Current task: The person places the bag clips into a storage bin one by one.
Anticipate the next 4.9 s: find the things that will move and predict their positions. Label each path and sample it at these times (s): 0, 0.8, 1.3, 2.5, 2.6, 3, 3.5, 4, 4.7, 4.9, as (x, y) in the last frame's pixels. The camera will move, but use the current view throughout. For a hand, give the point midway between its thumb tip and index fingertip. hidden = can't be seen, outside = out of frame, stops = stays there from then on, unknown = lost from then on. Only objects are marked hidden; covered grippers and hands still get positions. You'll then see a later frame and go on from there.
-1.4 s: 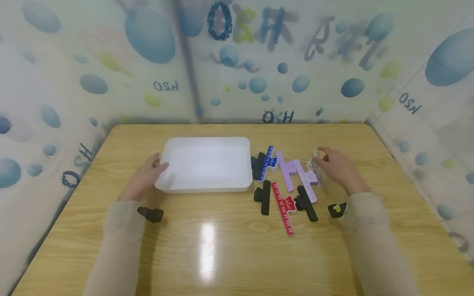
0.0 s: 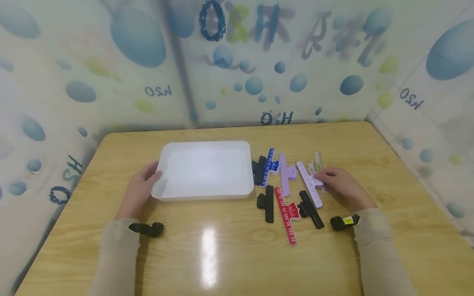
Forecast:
pale lavender bag clip with ruler markings: (310, 183) (309, 174) (288, 159) (211, 163) (210, 164) (208, 167) (207, 171) (206, 174) stops
right hand: (313, 178) (314, 173) (294, 157) (216, 159) (216, 161) (213, 164) (211, 168) (210, 172) (211, 176) (210, 177)

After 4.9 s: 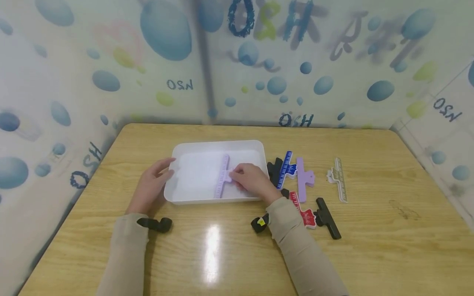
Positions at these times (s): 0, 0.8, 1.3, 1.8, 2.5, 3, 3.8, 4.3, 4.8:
right hand: (226, 176) (231, 163) (261, 150) (273, 153) (267, 162) (263, 166) (263, 166) (267, 159) (270, 152)

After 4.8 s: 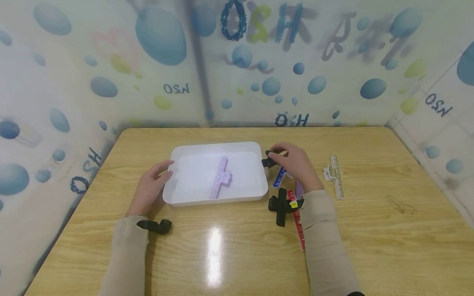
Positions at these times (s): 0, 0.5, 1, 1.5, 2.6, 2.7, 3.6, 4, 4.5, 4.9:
black bag clip: (270, 160) (269, 154) (268, 154) (253, 155) (237, 161) (236, 161) (233, 173) (231, 174) (231, 176) (228, 179)
right hand: (266, 152) (269, 150) (268, 145) (254, 146) (238, 158) (238, 158) (232, 169) (232, 170) (231, 172) (228, 176)

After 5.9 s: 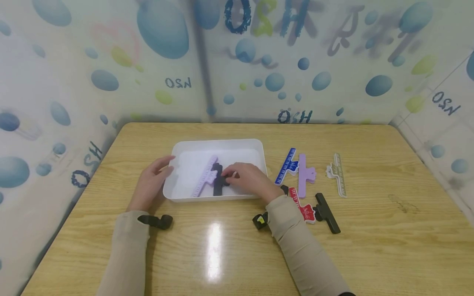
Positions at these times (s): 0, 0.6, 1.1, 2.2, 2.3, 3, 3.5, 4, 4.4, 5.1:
right hand: (220, 178) (216, 181) (216, 184) (268, 155) (273, 156) (288, 159) (286, 158) (278, 158) (277, 157) (278, 151)

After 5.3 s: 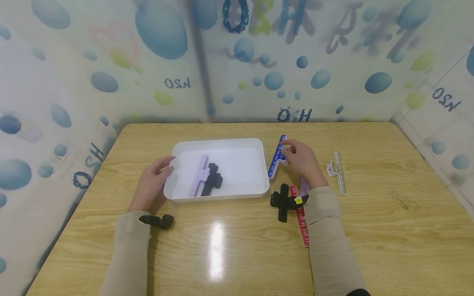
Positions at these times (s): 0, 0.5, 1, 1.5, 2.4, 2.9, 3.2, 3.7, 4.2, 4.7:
blue bag clip with ruler markings: (278, 156) (282, 143) (266, 140) (245, 148) (232, 154) (234, 151) (235, 150) (232, 152) (231, 154) (232, 157)
right hand: (278, 146) (284, 134) (269, 136) (245, 146) (231, 157) (231, 155) (229, 158) (227, 164) (225, 168) (224, 168)

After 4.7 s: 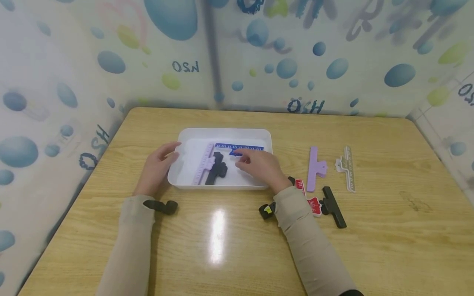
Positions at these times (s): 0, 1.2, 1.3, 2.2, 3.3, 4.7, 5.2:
blue bag clip with ruler markings: (239, 148) (229, 147) (227, 147) (223, 148) stops
plain purple bag clip: (314, 169) (314, 169) (314, 169) (314, 169) (314, 167) (317, 167) (306, 152)
right hand: (231, 158) (229, 159) (228, 159) (255, 150) (318, 159) (317, 160) (309, 148)

